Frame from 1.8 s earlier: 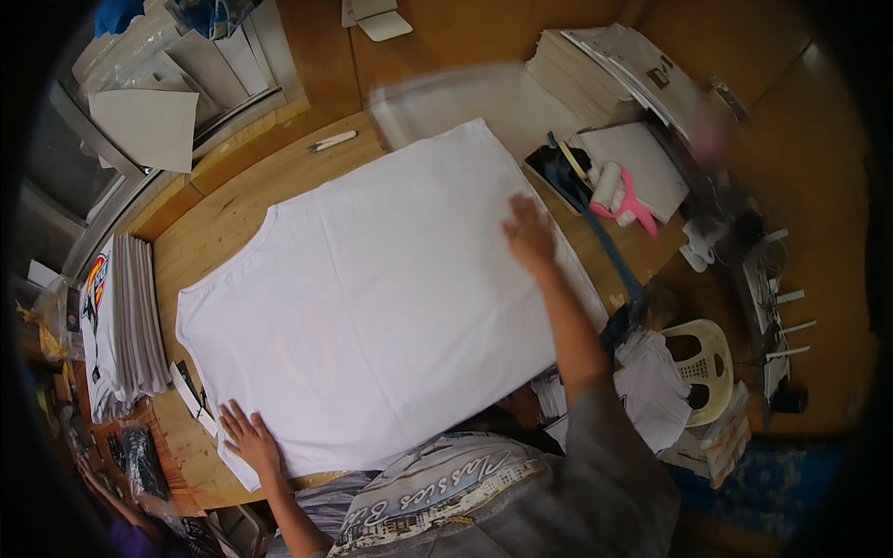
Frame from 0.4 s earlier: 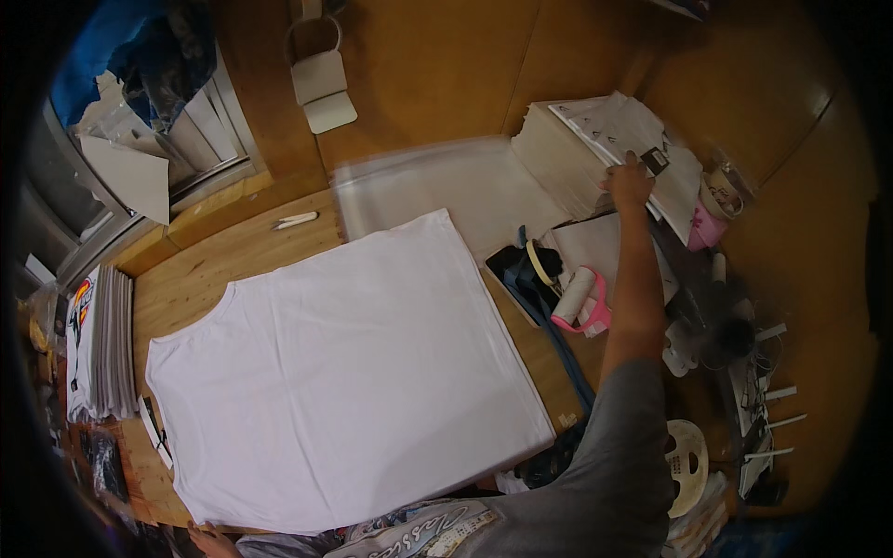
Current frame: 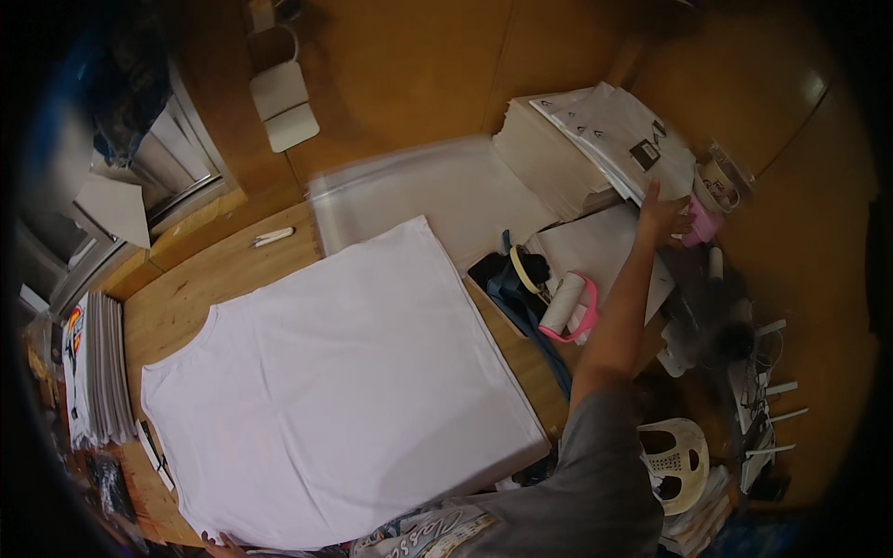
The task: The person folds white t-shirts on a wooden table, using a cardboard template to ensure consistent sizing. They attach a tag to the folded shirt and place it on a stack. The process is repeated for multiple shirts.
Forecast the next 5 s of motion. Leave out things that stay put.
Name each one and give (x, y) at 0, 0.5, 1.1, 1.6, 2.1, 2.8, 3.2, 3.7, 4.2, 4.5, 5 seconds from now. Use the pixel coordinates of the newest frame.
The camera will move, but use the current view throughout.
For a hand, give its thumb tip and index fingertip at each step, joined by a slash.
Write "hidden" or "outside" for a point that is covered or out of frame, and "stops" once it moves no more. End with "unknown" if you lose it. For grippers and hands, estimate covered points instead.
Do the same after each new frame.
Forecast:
white sleeveless Dickies shirt: (335, 388) (335, 388) (335, 388) (335, 388) (335, 388) (335, 388) (335, 388) (326, 431) (240, 494) stops
brown cardboard sheet: hidden hidden hidden hidden hidden (403, 346) (259, 441) (235, 437) (220, 449) (220, 452) (224, 460)
small stack of folded white shirts: (624, 142) (638, 141) (610, 120) (602, 121) (595, 122) stops
left hand: (222, 532)/(201, 534) (226, 540)/(213, 542) (227, 535)/(208, 537) (226, 536)/(209, 538) (229, 540)/(211, 544) (280, 474)/(331, 448) (255, 524)/(262, 495) (196, 505)/(181, 500) (203, 503)/(182, 501) (231, 485)/(206, 474) (241, 479)/(218, 468)
right hand: (657, 178)/(693, 196) (667, 169)/(675, 191) (610, 142)/(636, 148) (602, 178)/(610, 180) (606, 170)/(608, 169) (360, 398)/(340, 389) (389, 367)/(395, 340) (291, 410)/(289, 381) (285, 413)/(284, 382) (281, 419)/(279, 385) (248, 312)/(236, 293)

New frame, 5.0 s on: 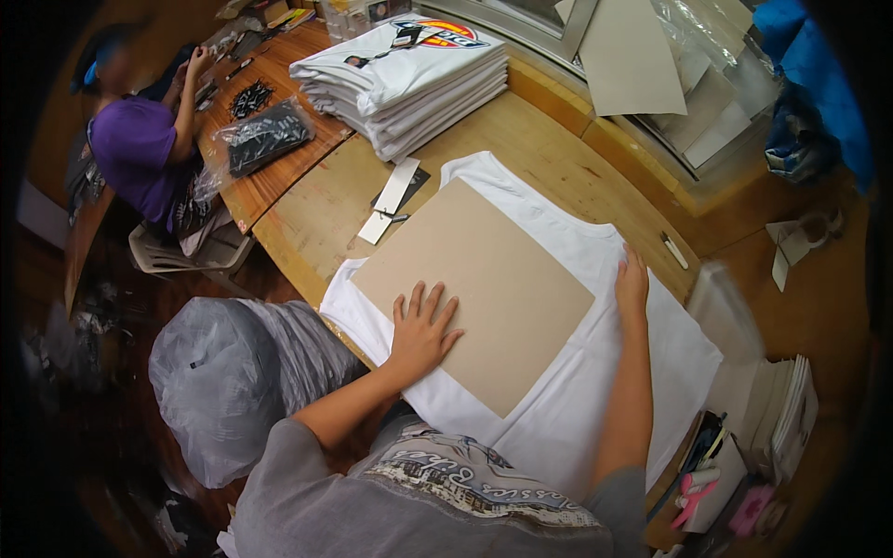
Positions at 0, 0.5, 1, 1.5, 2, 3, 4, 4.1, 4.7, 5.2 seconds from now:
white sleeveless Dickies shirt: (558, 363) (556, 379) (555, 375) (562, 393) (559, 389) (555, 388) (564, 377) stops
left hand: (458, 332)/(453, 301) (470, 329)/(456, 301) (510, 331)/(533, 327) (512, 335)/(532, 327) (513, 329)/(520, 328) (441, 396)/(469, 381) (517, 337)/(518, 325) (518, 335)/(518, 323) (515, 342)/(515, 330) (515, 342)/(515, 329)
right hand: (617, 263)/(626, 243) (586, 313)/(588, 301) (645, 339)/(641, 336) (667, 471)/(677, 461) (630, 381)/(644, 375) (644, 503)/(645, 500) (668, 458)/(671, 458) (668, 452)/(671, 454) (638, 492)/(663, 481) (634, 460)/(660, 457)

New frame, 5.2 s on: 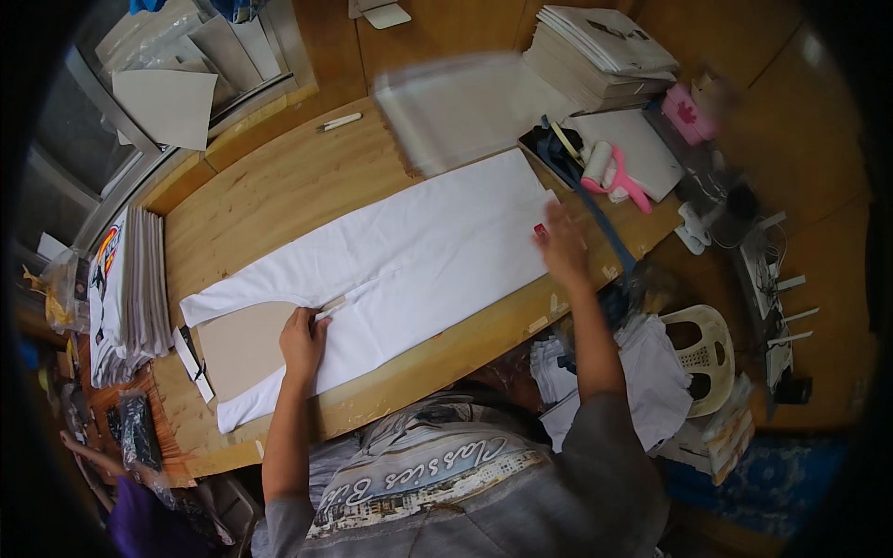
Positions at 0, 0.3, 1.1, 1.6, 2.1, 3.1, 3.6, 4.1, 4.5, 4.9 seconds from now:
white sleeveless Dickies shirt: (391, 282) (393, 281) (353, 296) (350, 289) (340, 288) (381, 283) (379, 275) (370, 278) (371, 279) (368, 286)
left hand: (327, 318)/(315, 313) (329, 314)/(315, 312) (242, 415)/(222, 408) (218, 408)/(226, 413) (191, 360)/(178, 347) (408, 306)/(397, 271) (489, 201)/(484, 214) (491, 227)/(465, 197) (529, 252)/(512, 211) unknown

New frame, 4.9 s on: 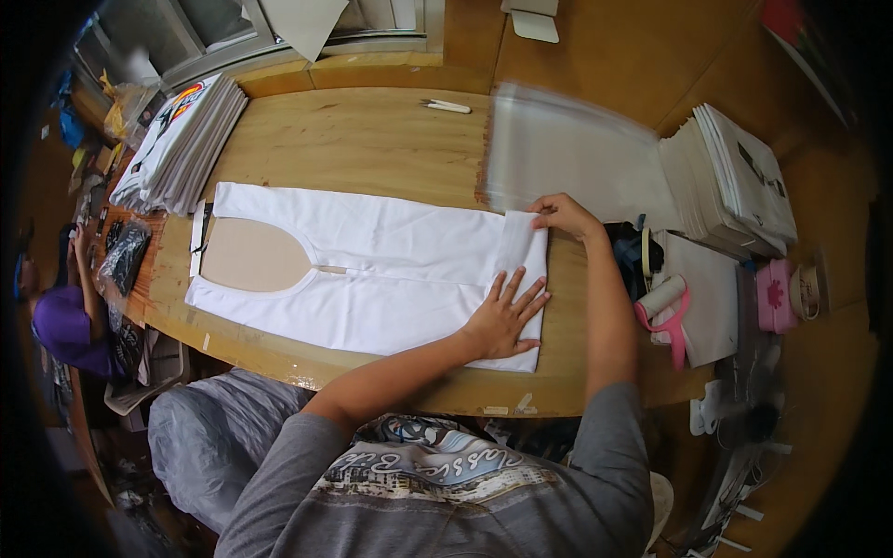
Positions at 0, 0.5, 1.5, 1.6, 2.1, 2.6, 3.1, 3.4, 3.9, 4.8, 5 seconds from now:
white sleeveless Dickies shirt: (374, 276) (369, 275) (351, 299) (362, 300) (369, 293) (367, 295) (364, 296) (359, 290) (246, 158) (331, 259) (333, 264)
brown cardboard sheet: (257, 255) (257, 255) (328, 263) (335, 252) (338, 254) hidden hidden hidden hidden hidden hidden
bunch of black and white hang tags: (199, 230) (199, 230) (199, 230) (199, 230) (199, 230) (199, 230) (199, 230) (199, 230) (250, 104) (343, 226) (343, 226)
right hand: (530, 226)/(530, 221) (521, 227)/(527, 205) (414, 142)/(422, 138) (354, 184)/(363, 182) (349, 190)/(355, 187) (343, 181)/(346, 180) (338, 202)/(348, 182) (338, 203)/(343, 180) (388, 117)/(383, 97) (412, 261)/(422, 233) (423, 281)/(439, 246)

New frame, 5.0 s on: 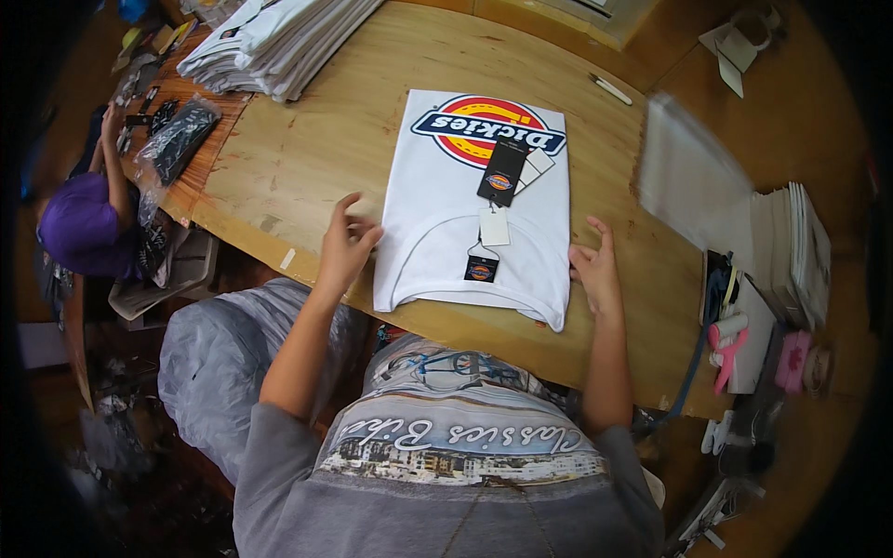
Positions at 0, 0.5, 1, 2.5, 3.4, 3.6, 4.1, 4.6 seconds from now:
bunch of black and white hang tags: (507, 172) (507, 172) (507, 172) (508, 167) (519, 155) (511, 151) (477, 132) (454, 148)
left hand: (381, 234)/(361, 201) (391, 282)/(387, 255) (429, 290)/(428, 282) (492, 181)/(480, 158) (508, 177)/(498, 167) (508, 169)/(491, 154) (488, 151)/(485, 141) (455, 145)/(471, 128)
right hand: (568, 251)/(587, 222) (568, 278)/(573, 258) (602, 293)/(602, 287) (497, 228)/(492, 210) (527, 174)/(558, 160) (523, 163)/(562, 141) (501, 180)/(527, 150) (473, 197)/(473, 194)

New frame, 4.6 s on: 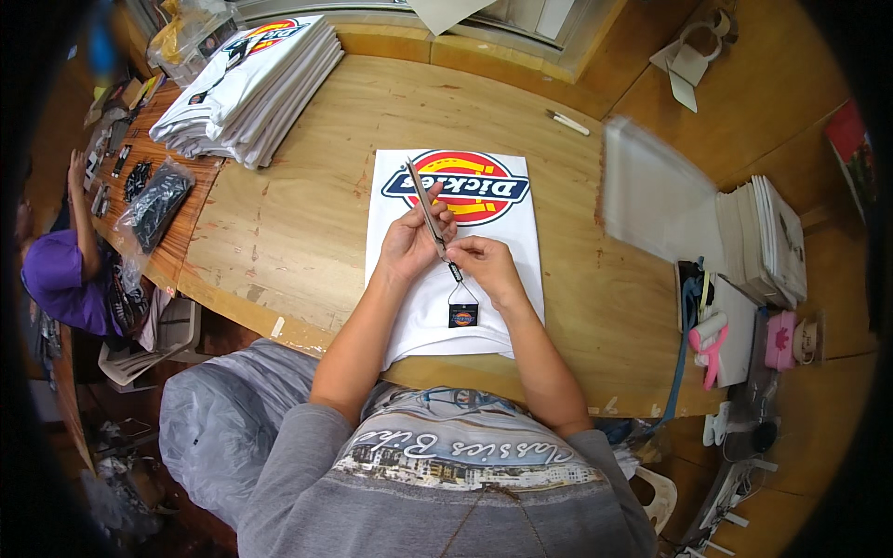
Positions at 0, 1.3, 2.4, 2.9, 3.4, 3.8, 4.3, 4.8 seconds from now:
bunch of black and white hang tags: (426, 206) (505, 202) (513, 190) (504, 182) (497, 181) (485, 179) (464, 201) (465, 208)
left hand: (427, 204)/(440, 185) (472, 226)/(467, 205) (467, 229)/(480, 243) (479, 268)/(490, 251) (486, 259)/(488, 253) (477, 199)/(469, 190) (447, 210)/(437, 185) (450, 282)/(439, 275)
right hand: (449, 253)/(448, 249) (493, 196)/(508, 183) (501, 179)/(502, 169) (496, 170)/(497, 160) (493, 169)/(491, 162) (487, 162)/(480, 155) (478, 272)/(474, 266) (470, 333)/(466, 317)

